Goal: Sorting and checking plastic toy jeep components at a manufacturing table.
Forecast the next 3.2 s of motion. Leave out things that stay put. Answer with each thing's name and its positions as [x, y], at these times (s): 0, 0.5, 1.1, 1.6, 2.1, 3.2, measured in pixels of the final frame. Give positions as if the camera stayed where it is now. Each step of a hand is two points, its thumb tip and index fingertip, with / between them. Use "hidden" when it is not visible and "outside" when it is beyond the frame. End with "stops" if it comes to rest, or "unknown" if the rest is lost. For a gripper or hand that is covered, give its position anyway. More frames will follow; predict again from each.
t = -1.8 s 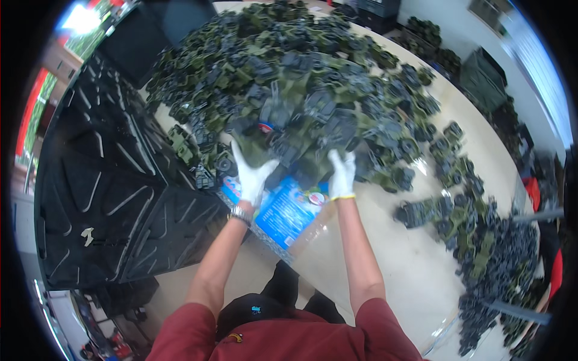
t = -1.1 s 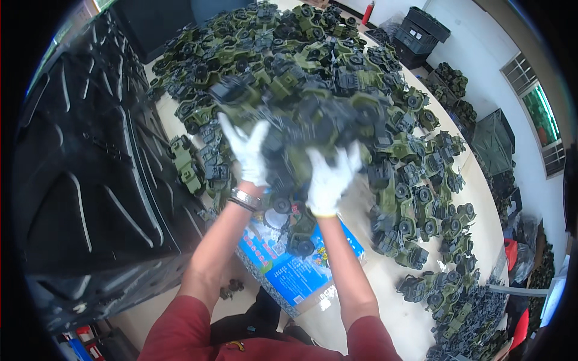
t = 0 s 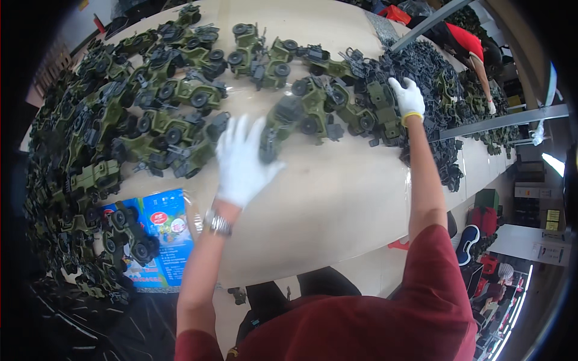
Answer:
bunch of green toy jeeps: [334, 110] [301, 119] [276, 128] [255, 179] [42, 218] hidden
green toy jeep: [331, 65] [331, 65] [331, 65] [331, 65] [331, 65] [354, 65]
left hand: [277, 161]/[261, 119] [256, 146]/[248, 107] [227, 155]/[204, 137] [191, 207]/[176, 178] unknown
right hand: [389, 79]/[405, 79] [342, 124]/[362, 87] [324, 101]/[315, 100] [322, 164]/[295, 162] [64, 170]/[57, 175] [364, 64]/[364, 53]

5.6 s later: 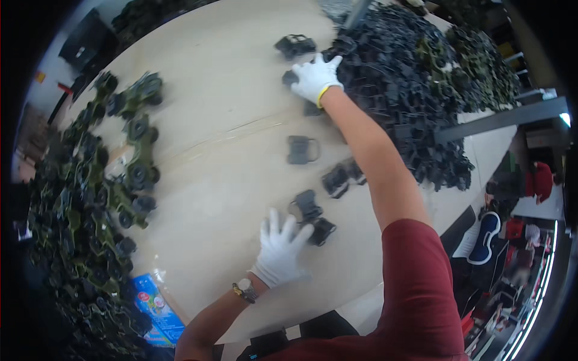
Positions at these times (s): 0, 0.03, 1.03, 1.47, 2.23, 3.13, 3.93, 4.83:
green toy jeep: hidden hidden hidden hidden hidden [249, 325] [249, 325] [275, 307]
left hand: [308, 273]/[308, 226] [310, 264]/[306, 218] [417, 149]/[416, 114] [351, 187]/[338, 154] [302, 205]/[284, 177] [273, 349]/[270, 344] [261, 321]/[252, 326] [290, 301]/[294, 302]
right hand: [296, 84]/[297, 68] [299, 85]/[301, 70] [432, 89]/[435, 87] [302, 58]/[297, 41] [380, 69]/[375, 60] [370, 101]/[364, 86] [301, 300]/[283, 305] [297, 303]/[278, 308]

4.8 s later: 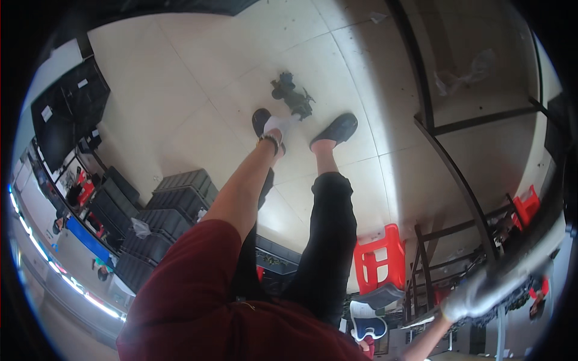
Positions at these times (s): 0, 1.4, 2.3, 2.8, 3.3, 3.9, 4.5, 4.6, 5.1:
green toy jeep: [293, 96] [330, 99] hidden hidden hidden hidden hidden hidden hidden
small black U-shaped plastic part: [524, 271] [524, 271] [524, 271] [524, 271] [524, 271] [528, 243] [530, 259] [530, 262] hidden
left hand: [294, 115]/[286, 118] [331, 127]/[310, 110] outside/[452, 274] unknown
right hand: [496, 269]/[521, 273] [489, 277]/[510, 289] [459, 245]/[501, 235] [378, 273]/[386, 259] [334, 291]/[336, 285] [361, 303]/[364, 298] [429, 325]/[434, 320] [436, 327]/[442, 320] [455, 323]/[458, 325]

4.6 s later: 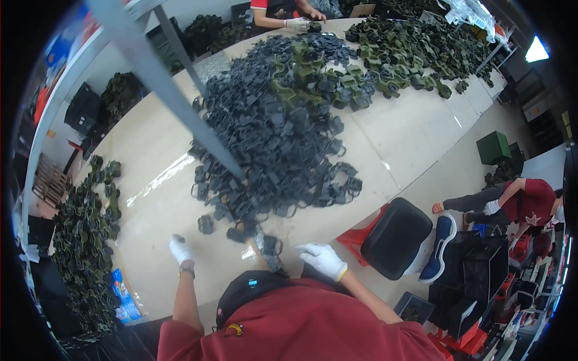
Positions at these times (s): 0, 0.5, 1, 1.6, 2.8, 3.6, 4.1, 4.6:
green toy jeep: hidden hidden hidden hidden [363, 90] [372, 76] [415, 181] [394, 200]
left hand: [181, 243]/[181, 236] [301, 205]/[290, 182] [256, 268]/[218, 249] [284, 221]/[242, 214] [277, 223]/[267, 219] [278, 215]/[267, 219] [373, 192]/[373, 188] [391, 201]/[398, 181]
right hand: [302, 256]/[297, 247] [344, 168]/[327, 177] [375, 136]/[364, 134] [404, 223]/[401, 220] [359, 96]/[364, 87] [388, 72]/[384, 68] [431, 162]/[418, 156] [357, 140]/[342, 118]

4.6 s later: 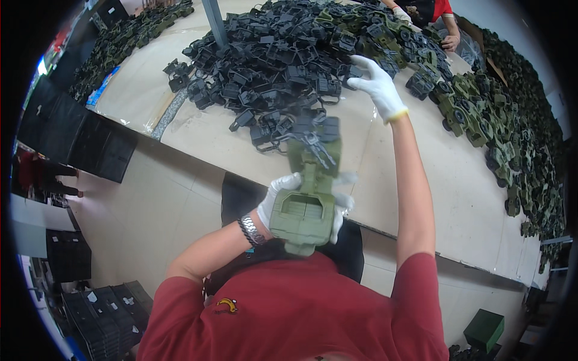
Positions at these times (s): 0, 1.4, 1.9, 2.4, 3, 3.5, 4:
green toy jeep: [309, 188] [286, 151] [282, 153] [271, 165] [156, 47] hidden hidden
black plastic roll cage: hidden [333, 189] [329, 194] [302, 149] hidden hidden hidden
green toy jeep: hidden hidden hidden hidden [345, 28] [375, 22] [315, 190]
left hand: [293, 169]/[351, 180] [302, 164]/[302, 152] [305, 168]/[299, 149] [266, 151]/[296, 143] [145, 40]/[156, 41] [261, 83]/[265, 81] [292, 190]/[323, 189]
right hand: [346, 85]/[352, 58] [329, 211]/[330, 169] [325, 217]/[323, 176] [280, 188]/[305, 140] [344, 56]/[338, 26] [408, 17]/[407, 5] [342, 101]/[326, 85]

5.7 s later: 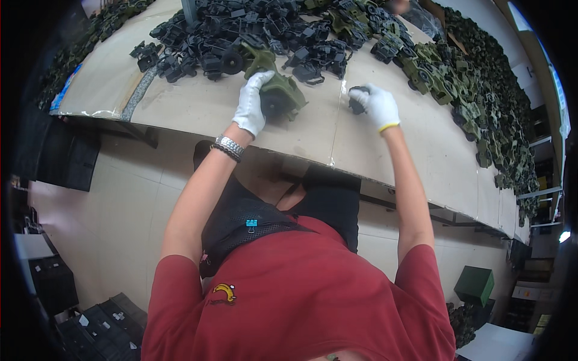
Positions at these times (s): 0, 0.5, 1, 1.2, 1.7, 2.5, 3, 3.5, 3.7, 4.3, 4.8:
green toy jeep: [266, 79] [275, 87] [285, 88] [285, 88] [294, 87] [286, 101] [243, 87] hidden hidden hidden hidden
black plastic roll cage: [359, 100] [357, 94] [333, 119] [330, 119] [332, 123] [326, 97] [277, 80] hidden hidden hidden hidden
green toy jeep: hidden hidden hidden hidden hidden hidden [359, 13] [348, 26] [360, 32] [335, 81] [304, 102]
left hand: [266, 73]/[271, 72] [276, 78]/[281, 75] [303, 97]/[300, 89] [306, 102]/[301, 90] [315, 106]/[308, 93] [274, 83]/[301, 86] [235, 76]/[253, 76] [187, 13]/[187, 14] [259, 60]/[258, 61] [265, 56]/[307, 79] [277, 108]/[309, 110]
right hand: [351, 92]/[359, 93] [348, 104]/[357, 87] [327, 137]/[331, 96] [325, 139]/[330, 97] [324, 141]/[328, 97] [294, 157]/[329, 81] [291, 91]/[310, 47] [342, 31]/[362, 32] [378, 23]/[373, 32] [377, 70]/[353, 54] [331, 69]/[340, 53]

